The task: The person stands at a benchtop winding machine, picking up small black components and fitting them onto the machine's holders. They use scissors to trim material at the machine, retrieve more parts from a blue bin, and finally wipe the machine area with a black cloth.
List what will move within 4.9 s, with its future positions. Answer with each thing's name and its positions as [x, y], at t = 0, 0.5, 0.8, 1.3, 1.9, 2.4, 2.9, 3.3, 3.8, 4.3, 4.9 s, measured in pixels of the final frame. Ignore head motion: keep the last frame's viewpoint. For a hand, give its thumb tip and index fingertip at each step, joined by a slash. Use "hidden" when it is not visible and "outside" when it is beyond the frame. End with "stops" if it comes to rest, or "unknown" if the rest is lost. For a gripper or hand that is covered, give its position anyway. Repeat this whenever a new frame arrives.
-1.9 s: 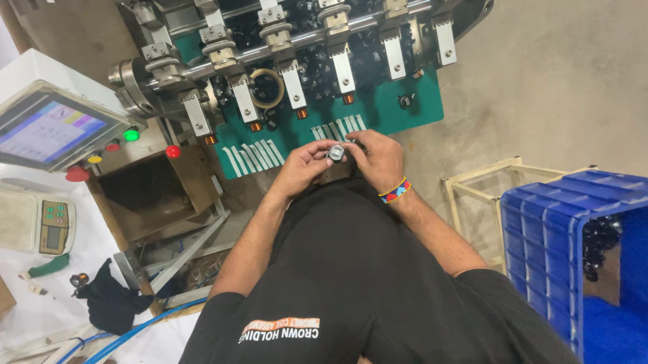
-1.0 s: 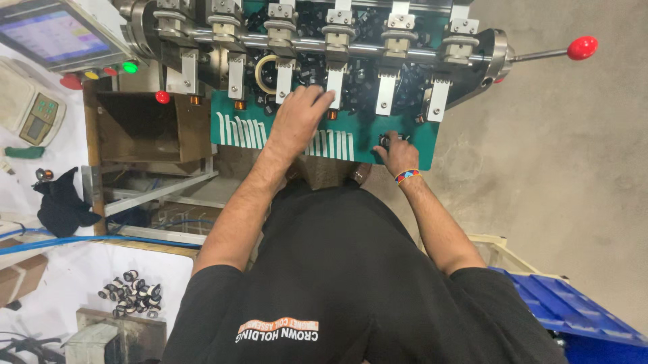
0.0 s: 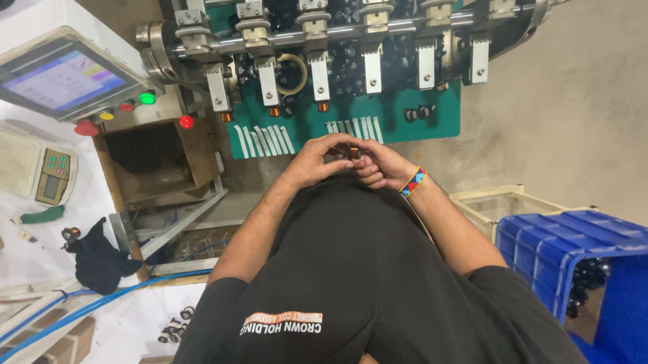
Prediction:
copper coil on black bobbin: [353, 153] [352, 123] [356, 132] [365, 133] [344, 129] [343, 151] [377, 147] [424, 127] [427, 108] stops
copper coil on black bobbin: [323, 106] [323, 106] [323, 106] [323, 106] [323, 106] [323, 106] [323, 106] [323, 106] [323, 106] [320, 143] [333, 126]
white tape strip: [378, 129] [378, 129] [378, 129] [368, 140] [353, 137] hidden hidden hidden hidden hidden hidden
left hand: [346, 164]/[353, 144] [346, 133]/[343, 119] [353, 143]/[339, 113] [360, 148]/[344, 114] [344, 139]/[338, 116] [330, 153]/[347, 142] [367, 153]/[361, 117] [332, 100]/[314, 89] [311, 110]/[311, 107] [314, 153]/[314, 135] [333, 133]/[329, 117]
right hand: [360, 138]/[366, 163] [346, 163]/[338, 171] [375, 132]/[378, 120] [376, 149]/[372, 143] [363, 155]/[362, 157] [359, 146]/[359, 138] [380, 159]/[378, 139] [411, 131]/[419, 123] [362, 135]/[361, 122] [333, 130]/[331, 151] [334, 157]/[329, 170]

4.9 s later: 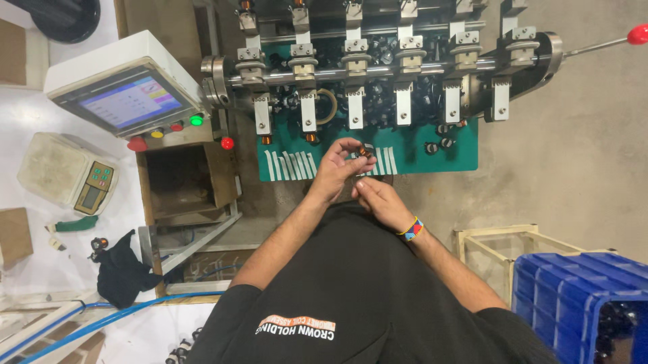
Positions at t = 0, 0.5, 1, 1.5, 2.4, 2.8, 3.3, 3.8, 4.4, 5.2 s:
copper coil on black bobbin: [363, 153] [375, 161] [380, 165] [358, 166] [364, 175] [392, 163] [418, 182] [418, 158] [420, 147] [420, 147]
copper coil on black bobbin: [312, 138] [312, 138] [312, 138] [312, 138] [312, 138] [312, 138] [312, 138] [312, 138] [312, 138] [355, 155]
white tape strip: [393, 161] [393, 161] [393, 161] [362, 191] hidden hidden hidden hidden hidden hidden
left hand: [360, 160]/[357, 146] [370, 172]/[360, 153] [375, 175]/[367, 158] [357, 177]/[352, 156] [352, 179]/[360, 167] [380, 170]/[388, 151] [401, 189]/[405, 187] [316, 124]/[303, 115] [317, 141]/[318, 141] [352, 166]/[350, 147]
right hand: [360, 183]/[354, 195] [389, 151]/[390, 141] [392, 151]/[390, 141] [373, 179]/[371, 174] [378, 181]/[379, 177] [402, 161]/[405, 145] [419, 190]/[418, 171] [412, 159]/[416, 153] [327, 149]/[325, 136] [366, 166]/[361, 183]

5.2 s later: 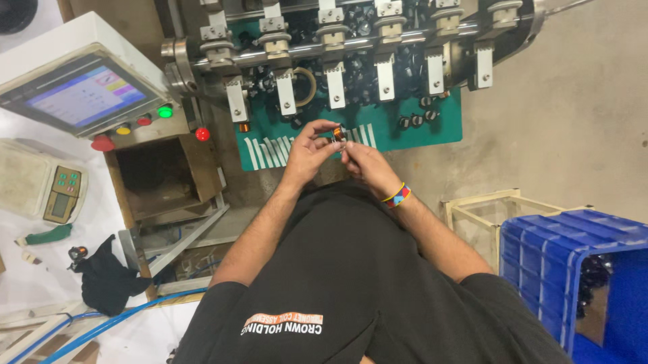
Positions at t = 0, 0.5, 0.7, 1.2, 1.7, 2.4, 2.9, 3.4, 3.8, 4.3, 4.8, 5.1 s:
copper coil on black bobbin: [338, 133] [361, 131] [359, 147] [367, 139] [340, 148] [363, 147] [390, 155] [393, 136] [415, 125] stops
copper coil on black bobbin: [244, 127] [244, 127] [244, 127] [244, 127] [244, 127] [244, 127] [244, 127] [244, 127] [244, 127] [275, 167] [332, 129] [356, 123]
white tape strip: [371, 135] [371, 135] [371, 135] [368, 141] [346, 153] [360, 148] hidden hidden hidden hidden hidden hidden
left hand: [336, 146]/[332, 126] [358, 142]/[348, 126] [355, 160]/[344, 139] [357, 154]/[352, 131] [337, 154]/[336, 134] [350, 164]/[350, 121] [369, 157]/[358, 137] [218, 111]/[214, 109] [262, 135]/[266, 136] [278, 174]/[278, 156] [325, 138]/[327, 124] [343, 130]/[344, 122]
right hand: [350, 144]/[347, 163] [372, 144]/[372, 134] [362, 128]/[362, 122] [366, 145]/[363, 133] [356, 171]/[355, 174] [375, 145]/[372, 133] [391, 159]/[391, 148] [379, 136]/[384, 125] [264, 131]/[259, 129] [291, 149]/[296, 173] [338, 154]/[332, 167] [355, 160]/[353, 162]

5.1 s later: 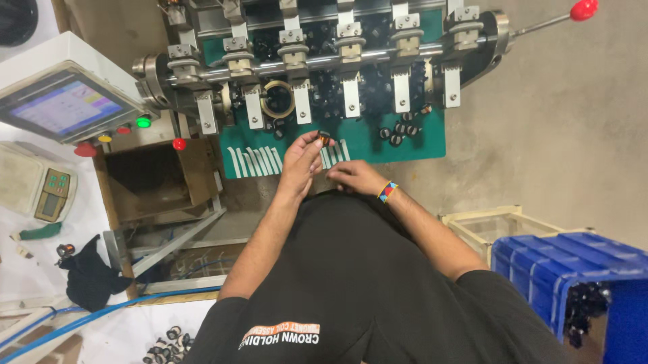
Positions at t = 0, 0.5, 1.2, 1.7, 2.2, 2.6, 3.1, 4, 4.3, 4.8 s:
copper coil on black bobbin: [324, 139] [316, 160] [297, 157] [303, 176] [315, 174] [343, 165] [389, 162] [427, 143] stops
white tape strip: [345, 150] [345, 150] [316, 168] [319, 174] [319, 170] hidden hidden hidden hidden hidden
left hand: [317, 143]/[320, 136] [318, 170]/[304, 146] [309, 164]/[307, 144] [295, 171]/[310, 166] [313, 186]/[319, 146] [342, 170]/[343, 156] [352, 159]/[353, 164] [344, 138]/[325, 108] [367, 123]/[330, 95] [368, 118]/[335, 92]
right hand: [333, 172]/[333, 174] [338, 146]/[337, 143] [323, 181]/[322, 183] [320, 170]/[319, 163] [325, 171]/[326, 164] [352, 173]/[345, 158] [383, 169]/[383, 157] [424, 162]/[431, 146] [409, 218]/[413, 207] [404, 231]/[407, 229]

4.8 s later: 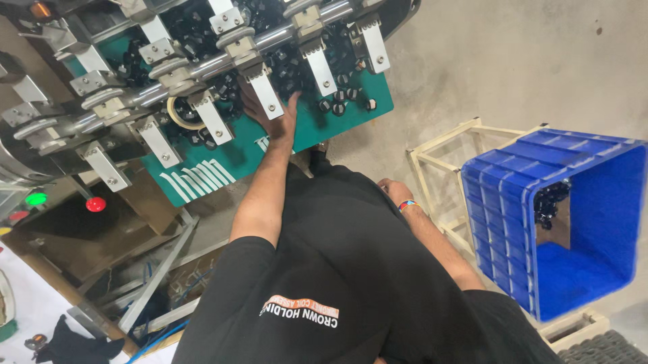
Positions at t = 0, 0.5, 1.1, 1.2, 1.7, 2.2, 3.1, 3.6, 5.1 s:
handful of black bobbins: hidden hidden [254, 109] [247, 126] [246, 169] [242, 162] [259, 164] [279, 162] [332, 141]
empty black bobbin: hidden hidden hidden hidden hidden hidden [271, 124] [295, 143] [374, 79]
left hand: [299, 90]/[251, 73] [279, 100]/[257, 75] [262, 106]/[255, 93] [254, 117]/[250, 111] [228, 156]/[245, 143] [235, 147]/[240, 136] [258, 142]/[269, 133] [284, 138]/[299, 142] [334, 119]/[334, 115]
right hand: [375, 189]/[377, 185] [377, 186]/[380, 183] [302, 170]/[291, 149] [290, 168]/[281, 158] [319, 125]/[319, 115] [282, 107]/[276, 89] [276, 121]/[279, 105] [296, 141]/[293, 129] [364, 82]/[353, 81]

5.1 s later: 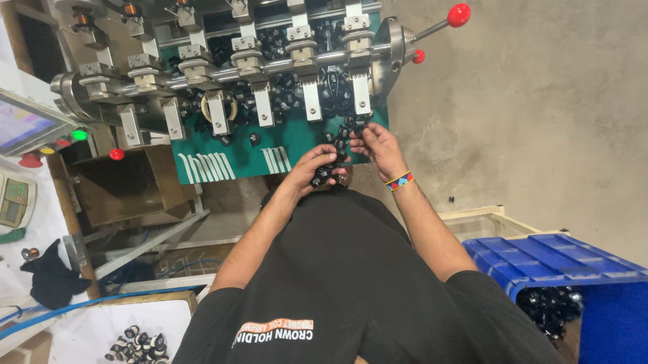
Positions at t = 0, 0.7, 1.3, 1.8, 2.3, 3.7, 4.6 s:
handful of black bobbins: [325, 172] [312, 156] [289, 157] [289, 165] [275, 173] [235, 163] [220, 179]
empty black bobbin: hidden [307, 154] [320, 129] stops
empty black bobbin: hidden hidden hidden hidden [293, 155] [261, 145] [227, 154]
left hand: [331, 153]/[334, 150] [324, 152]/[323, 139] [297, 147]/[295, 138] [294, 149]/[299, 144] [280, 153]/[286, 150] [247, 164]/[241, 149] [213, 153]/[226, 152]
right hand: [367, 130]/[359, 127] [357, 139]/[352, 136] [334, 132]/[328, 128] [338, 127]/[332, 128] [284, 163]/[290, 146] [260, 151]/[262, 145] [228, 162]/[232, 152]

